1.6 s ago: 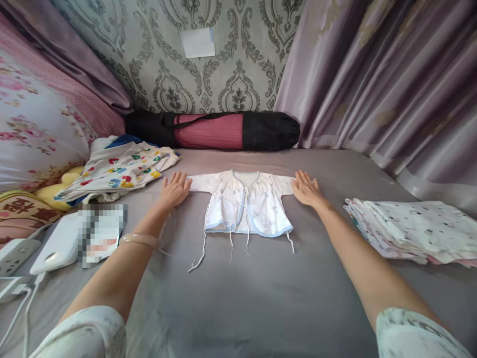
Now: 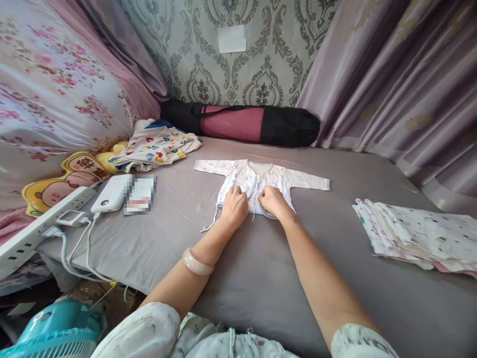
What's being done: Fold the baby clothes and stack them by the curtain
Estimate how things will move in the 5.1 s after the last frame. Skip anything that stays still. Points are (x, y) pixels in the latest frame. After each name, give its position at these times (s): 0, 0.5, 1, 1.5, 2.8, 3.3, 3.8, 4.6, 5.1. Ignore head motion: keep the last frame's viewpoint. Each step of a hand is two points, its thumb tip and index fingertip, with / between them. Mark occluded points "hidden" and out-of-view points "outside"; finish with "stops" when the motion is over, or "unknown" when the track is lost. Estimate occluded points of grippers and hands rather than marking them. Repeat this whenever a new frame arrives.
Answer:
left hand: (245, 200)/(245, 202) (254, 200)/(257, 204) (244, 199)/(251, 201) (254, 203)/(256, 196) (253, 204)/(250, 193) (252, 204)/(251, 198) (252, 200)/(250, 199) (250, 201)/(248, 199) (256, 202)/(257, 194)
right hand: (262, 198)/(260, 200) (257, 187)/(258, 187) (254, 191)/(250, 191) (271, 196)/(273, 187) (262, 169)/(259, 172) (268, 179)/(265, 176) (262, 180)/(256, 177) (259, 175)/(260, 169) (262, 177)/(266, 169)

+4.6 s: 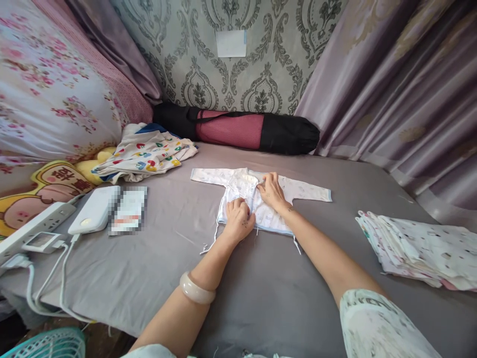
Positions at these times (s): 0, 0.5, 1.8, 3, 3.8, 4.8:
left hand: (252, 215)/(250, 212) (258, 216)/(259, 207) (259, 217)/(257, 205) (260, 218)/(256, 204) (253, 213)/(246, 199) (249, 209)/(241, 197)
right hand: (260, 185)/(261, 179) (263, 187)/(267, 179) (255, 176)/(256, 179) (249, 170)/(249, 169) (244, 170)/(244, 164) (252, 190)/(261, 180)

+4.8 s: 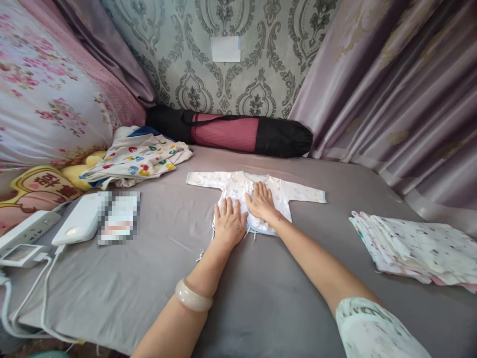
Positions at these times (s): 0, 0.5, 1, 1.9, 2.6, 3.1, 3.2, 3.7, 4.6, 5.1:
left hand: (246, 213)/(238, 201) (234, 205)/(234, 199) (234, 221)/(228, 205) (187, 215)/(185, 217) (217, 216)/(209, 225) (218, 222)/(209, 229) (217, 223)/(208, 230) (258, 210)/(259, 200) (259, 210)/(257, 198) (258, 212)/(253, 198)
right hand: (248, 193)/(257, 183) (259, 202)/(261, 190) (258, 213)/(256, 200) (288, 243)/(294, 253) (289, 226)/(298, 240) (289, 232)/(299, 243) (289, 233)/(299, 245) (265, 200)/(267, 190) (270, 228)/(259, 219) (268, 203)/(266, 198)

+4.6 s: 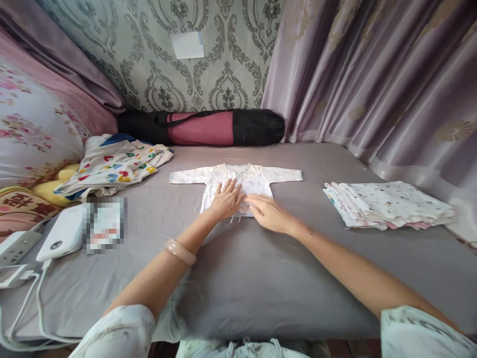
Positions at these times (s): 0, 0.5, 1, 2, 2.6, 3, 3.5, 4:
left hand: (242, 196)/(240, 186) (242, 198)/(236, 187) (244, 202)/(239, 190) (242, 199)/(223, 187) (240, 196)/(223, 187) (223, 202)/(215, 191) (233, 193)/(233, 184) (253, 182)/(257, 175)
right hand: (252, 209)/(243, 203) (250, 189)/(248, 185) (246, 172)/(250, 166) (214, 176)/(213, 172) (219, 165)/(218, 160) (240, 198)/(240, 186) (237, 195)/(236, 185) (289, 171)/(292, 169)

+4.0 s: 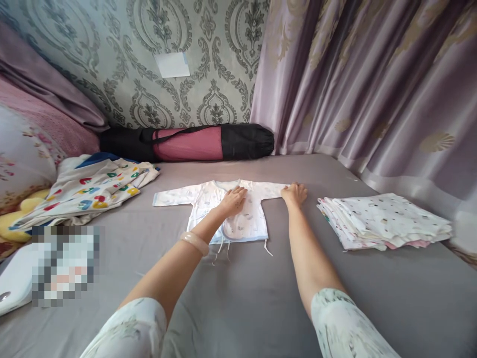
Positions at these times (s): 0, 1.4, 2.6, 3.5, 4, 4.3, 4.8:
left hand: (243, 199)/(247, 191) (243, 195)/(238, 181) (210, 224)/(207, 212) (211, 229)/(209, 217) (209, 228)/(207, 217) unknown
right hand: (280, 185)/(284, 182) (254, 176)/(252, 173) (242, 189)/(248, 183) (215, 201)/(220, 190) (209, 196)/(216, 187) (208, 198)/(216, 188) (215, 195)/(221, 185)

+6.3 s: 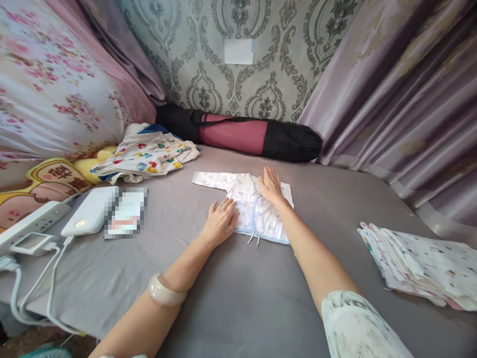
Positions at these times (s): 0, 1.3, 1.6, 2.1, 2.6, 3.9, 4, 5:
left hand: (236, 214)/(239, 205) (222, 209)/(221, 204) (227, 213)/(223, 208) (226, 207)/(224, 207) (200, 175)/(194, 174) (199, 169)/(196, 168) (198, 165)/(196, 163) (235, 171)/(237, 168)
right hand: (260, 177)/(264, 169) (248, 209)/(252, 196) (275, 222)/(279, 208) (276, 216)/(276, 213) (248, 186)/(242, 184) (237, 182)/(235, 176) (237, 183)/(234, 176) (266, 179)/(260, 180)

